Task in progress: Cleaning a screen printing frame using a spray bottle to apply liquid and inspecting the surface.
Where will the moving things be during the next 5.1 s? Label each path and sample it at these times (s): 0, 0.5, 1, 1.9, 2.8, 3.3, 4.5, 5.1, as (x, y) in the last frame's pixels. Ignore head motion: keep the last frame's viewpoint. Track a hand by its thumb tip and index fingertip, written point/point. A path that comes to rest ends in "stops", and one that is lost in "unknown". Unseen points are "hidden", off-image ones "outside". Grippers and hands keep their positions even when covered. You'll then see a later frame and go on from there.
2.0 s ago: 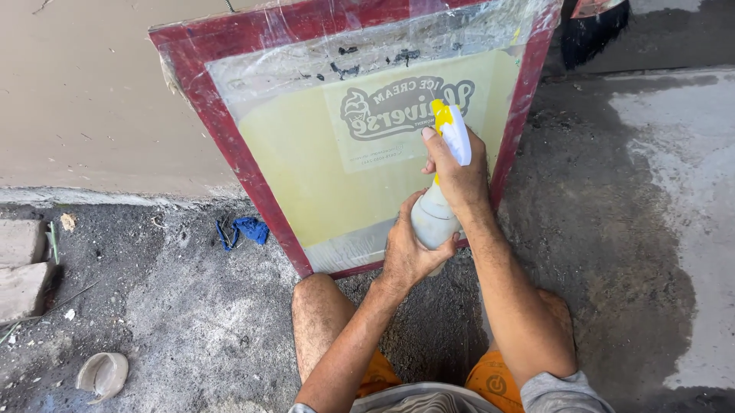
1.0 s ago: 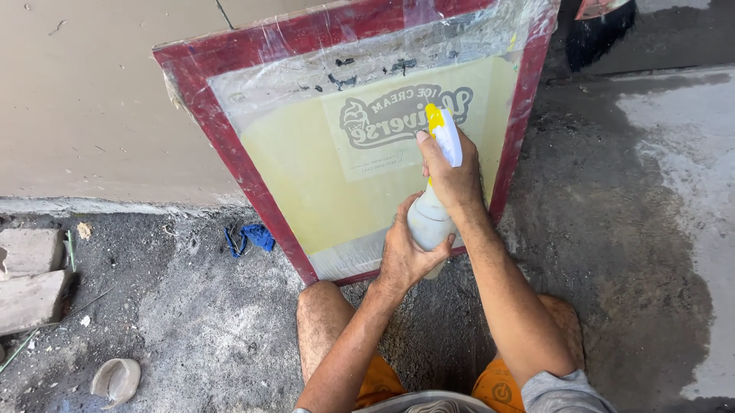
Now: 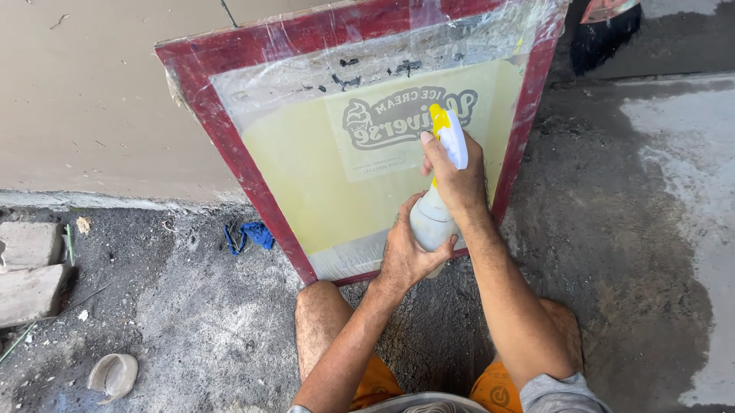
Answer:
white spray bottle with yellow nozzle: (440, 187) (456, 251) (461, 272) (395, 256) (432, 241) (452, 231) (469, 198) (465, 198)
left hand: (454, 242)/(420, 194) (427, 170)/(412, 128) (441, 174)/(437, 146) (438, 299)/(391, 270) (449, 295)/(408, 251) (470, 283)/(426, 241) (485, 255)/(441, 213) (485, 254)/(441, 211)
right hand: (425, 139)/(426, 148) (435, 226)/(441, 199) (445, 263)/(454, 229) (365, 243)/(368, 198) (414, 210)/(431, 176) (437, 197)/(447, 162) (457, 155)/(472, 125) (457, 151)/(468, 128)

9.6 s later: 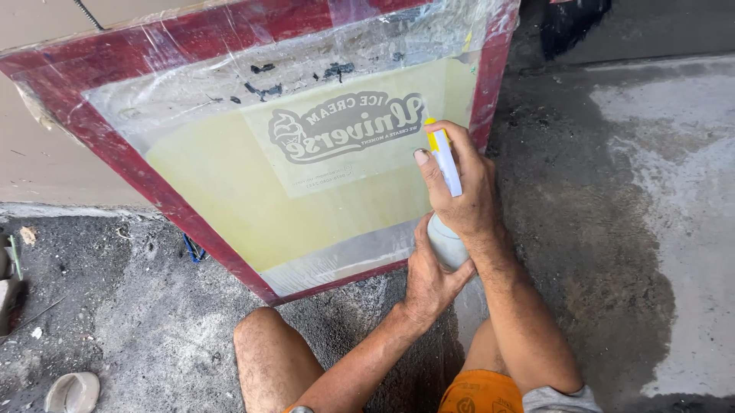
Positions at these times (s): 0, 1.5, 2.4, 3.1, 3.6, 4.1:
white spray bottle with yellow nozzle: (447, 201) (451, 201) (450, 203) (448, 206) (414, 209) (409, 209)
left hand: (480, 259)/(432, 212) (485, 262)/(435, 213) (485, 261)/(433, 214) (485, 262)/(432, 214) (453, 263)/(398, 220) (449, 261)/(395, 217)
right hand: (419, 152)/(432, 125) (418, 167)/(433, 148) (424, 157)/(442, 168) (422, 162)/(436, 162) (377, 178)/(391, 153) (372, 164)/(395, 172)

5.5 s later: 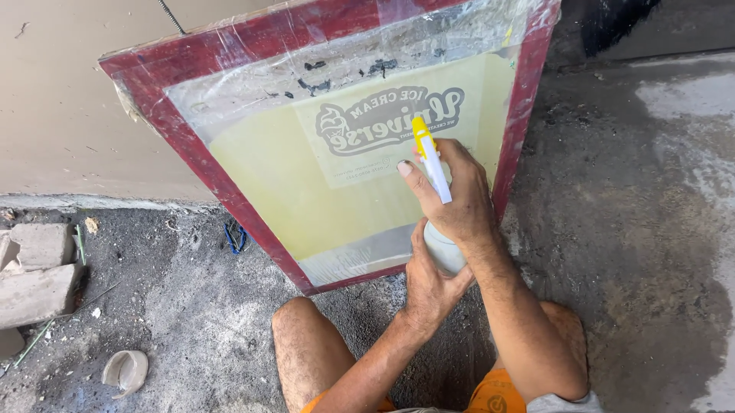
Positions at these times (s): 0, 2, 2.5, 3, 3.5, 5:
white spray bottle with yellow nozzle: (439, 204) (539, 278) (561, 277) (582, 280) (571, 279) (546, 310)
wooden screen printing frame: (361, 151) hidden hidden (314, 221) (286, 229) hidden
right hand: (402, 163)/(423, 152) (537, 241)/(548, 221) (566, 240)/(576, 221) (582, 242)/(594, 221) (576, 232)/(571, 220) (544, 269)/(551, 244)

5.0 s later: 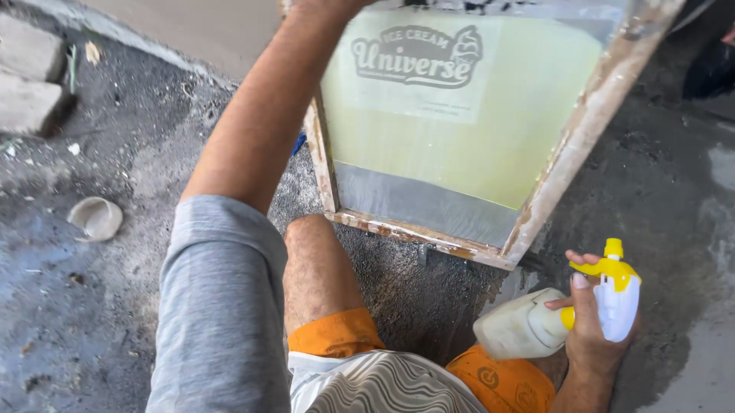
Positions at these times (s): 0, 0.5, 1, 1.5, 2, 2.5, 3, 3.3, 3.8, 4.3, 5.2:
white spray bottle with yellow nozzle: (565, 314) (566, 316) (529, 275) (451, 229) (480, 202) (447, 190) (437, 186) (430, 181) (432, 165) (434, 166) (438, 164)
right hand: (579, 277)/(594, 256) (580, 280)/(593, 260) (529, 247)/(539, 215) (437, 197)/(462, 163) (473, 150)/(493, 131) (422, 145)/(441, 136) (401, 147)/(419, 131) (397, 139)/(414, 126) (404, 119)/(421, 122) (408, 115)/(425, 118) (417, 112)/(433, 129)

